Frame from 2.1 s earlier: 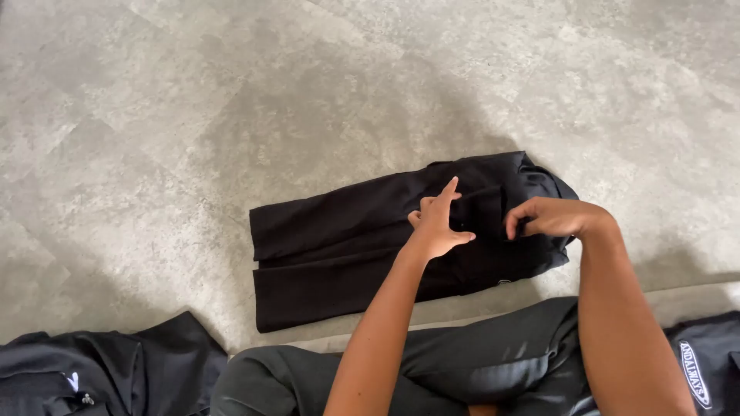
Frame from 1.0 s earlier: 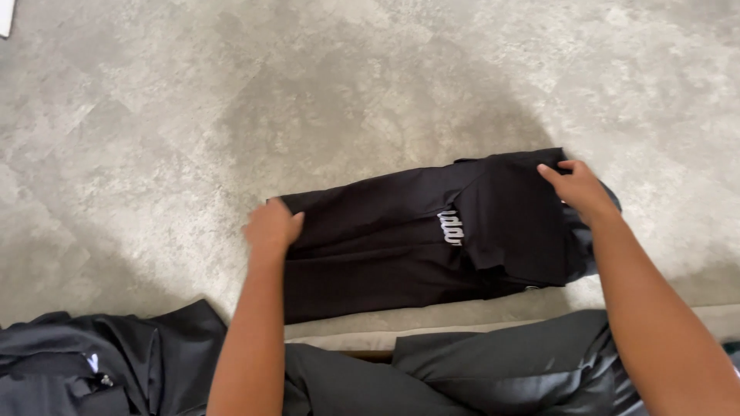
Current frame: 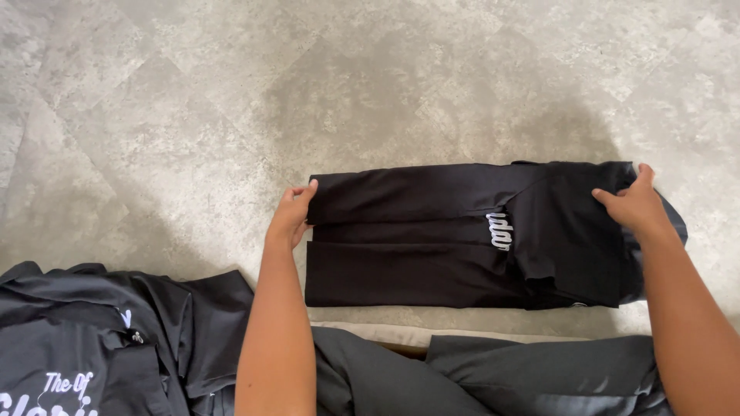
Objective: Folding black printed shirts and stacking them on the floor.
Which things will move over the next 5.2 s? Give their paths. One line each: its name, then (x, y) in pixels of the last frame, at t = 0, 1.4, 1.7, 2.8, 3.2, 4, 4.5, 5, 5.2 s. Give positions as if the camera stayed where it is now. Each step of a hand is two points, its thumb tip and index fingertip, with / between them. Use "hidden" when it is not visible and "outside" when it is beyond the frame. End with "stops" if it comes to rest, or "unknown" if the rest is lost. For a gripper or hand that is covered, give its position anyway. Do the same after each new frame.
left hand: (315, 180)/(312, 192) (393, 182)/(375, 163) (528, 213)/(518, 177) (411, 207)/(404, 181) (511, 270)/(522, 262) (512, 218)/(510, 228) (524, 189)/(523, 204) (513, 180)/(501, 182) (517, 190)/(513, 192)
right hand: (596, 190)/(645, 165) (530, 185)/(535, 159) (540, 188)/(554, 161) (591, 194)/(585, 188) (627, 220)/(613, 212) (624, 258)/(606, 221) (612, 268)/(596, 202) (589, 218)/(594, 217) (604, 216)/(603, 210)

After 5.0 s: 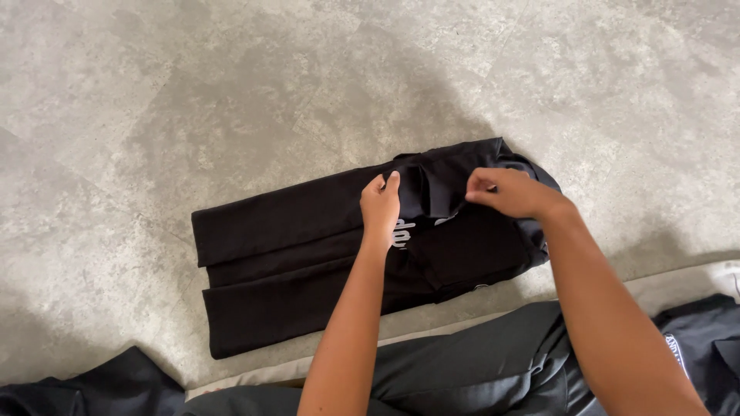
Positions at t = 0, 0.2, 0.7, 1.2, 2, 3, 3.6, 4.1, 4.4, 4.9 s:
black collared button-up shirt with white lettering: (370, 243) (369, 243) (370, 243) (369, 245) (372, 243) (388, 237) (387, 239) (388, 239) (383, 238) (382, 239)
left hand: (395, 178)/(390, 180) (401, 187)/(403, 188) (399, 197)/(393, 195) (398, 190)/(388, 188) (398, 202)/(389, 196) (284, 261)/(275, 233) (218, 276)/(190, 257) (226, 257)/(206, 262) (207, 258)/(199, 265) (198, 255)/(206, 269)
right hand: (466, 201)/(473, 198) (476, 198)/(477, 190) (488, 187)/(490, 191) (486, 187)/(491, 196) (472, 166)/(477, 165) (440, 198)/(444, 185) (426, 200)/(438, 185) (242, 276)/(246, 242) (231, 278)/(241, 243) (232, 276)/(244, 243)

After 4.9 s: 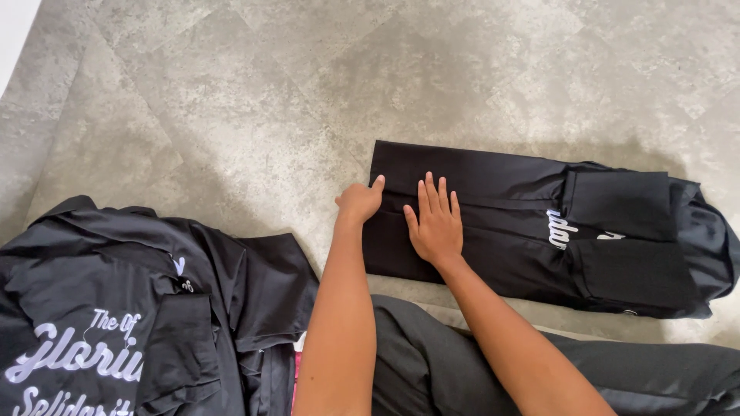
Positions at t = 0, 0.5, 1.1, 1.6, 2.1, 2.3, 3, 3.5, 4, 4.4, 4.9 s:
black collared button-up shirt with white lettering: (546, 230) (546, 229) (545, 229) (549, 229) (561, 229) (569, 232) (587, 236) stops
left hand: (382, 178)/(366, 194) (380, 166)/(366, 183) (394, 174)/(375, 171) (392, 171)/(372, 173) (404, 166)/(395, 160) (440, 170)/(437, 158) (499, 244)/(475, 214) (481, 284)/(496, 277) (500, 243)/(495, 237) (503, 248)/(494, 237) (503, 286)/(476, 276)

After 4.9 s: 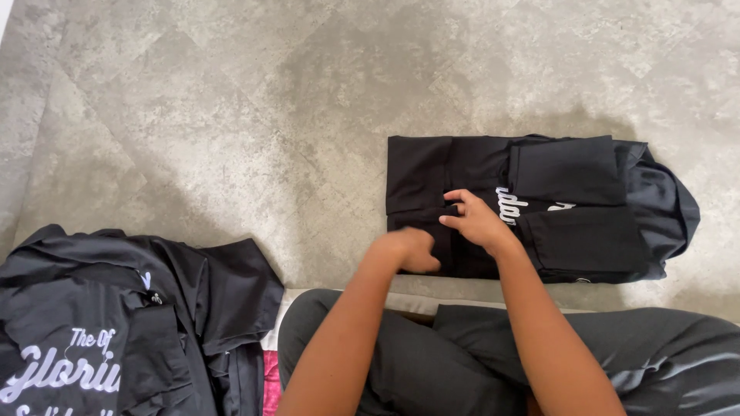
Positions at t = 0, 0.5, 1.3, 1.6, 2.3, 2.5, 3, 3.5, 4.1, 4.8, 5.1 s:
black collared button-up shirt with white lettering: (536, 208) (536, 208) (534, 210) (530, 209) (529, 208) (530, 208) (530, 215) (536, 215) (512, 211) (533, 207) (550, 206)
left hand: (443, 269)/(423, 262) (420, 214)/(428, 200) (432, 224)/(431, 226) (389, 227)/(381, 226) (388, 246)/(379, 239) (369, 244)/(369, 244) (386, 265)/(378, 264) (408, 206)/(386, 203) (387, 198)/(375, 201) (453, 184)/(457, 169) (585, 190)/(593, 194)
right hand: (445, 219)/(448, 199) (441, 218)/(452, 215) (462, 197)/(462, 193) (389, 185)/(392, 158) (401, 187)/(409, 154) (369, 272)/(368, 236) (407, 283)/(407, 270) (478, 276)/(473, 255) (639, 196)/(676, 192) (647, 188)/(650, 200) (654, 178)/(640, 195)

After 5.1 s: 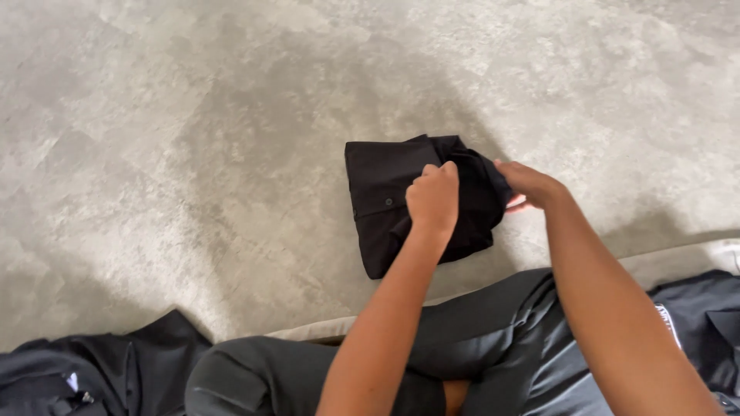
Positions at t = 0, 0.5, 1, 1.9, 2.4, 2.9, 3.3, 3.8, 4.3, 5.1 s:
black collared button-up shirt with white lettering: (421, 203) (423, 201) (422, 203) (433, 210) (435, 207) (388, 219) (369, 231) (369, 225) (372, 221) (369, 216)
left hand: (439, 183)/(445, 185) (498, 203)/(478, 190) (491, 249)/(475, 208) (466, 161)/(469, 144) (486, 150)/(464, 135) (329, 182)/(312, 202) (295, 214)/(289, 213) (292, 198)/(295, 200) (292, 205)/(296, 203) (285, 191)/(289, 191)
right hand: (489, 159)/(494, 173) (487, 159)/(496, 174) (485, 166)/(500, 166) (476, 189)/(484, 182) (480, 194)/(488, 179) (437, 175)/(437, 154) (397, 182)/(405, 171) (388, 175)/(402, 176) (396, 165)/(400, 160) (403, 159)/(399, 145)

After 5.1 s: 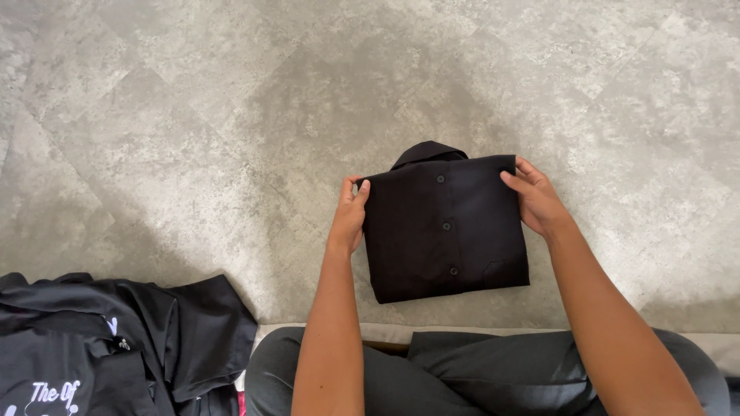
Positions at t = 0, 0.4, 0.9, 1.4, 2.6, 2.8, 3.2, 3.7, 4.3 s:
black collared button-up shirt with white lettering: (444, 225) (442, 227) (442, 227) (442, 227) (442, 227) (442, 227) (448, 244) (456, 256) (455, 257)
left hand: (366, 181)/(368, 182) (367, 189)/(351, 175) (360, 198)/(345, 181) (409, 211)/(404, 185) (400, 206)/(392, 179) (390, 204)/(355, 198) (400, 242)/(372, 242) (401, 274)/(377, 257) (390, 239)/(370, 245)
right hand: (501, 175)/(498, 159) (484, 176)/(498, 146) (419, 230)/(426, 196) (498, 180)/(516, 161) (453, 221)/(461, 188) (454, 225)/(463, 193) (469, 256)/(484, 226) (468, 310)/(481, 283) (465, 315)/(477, 280)

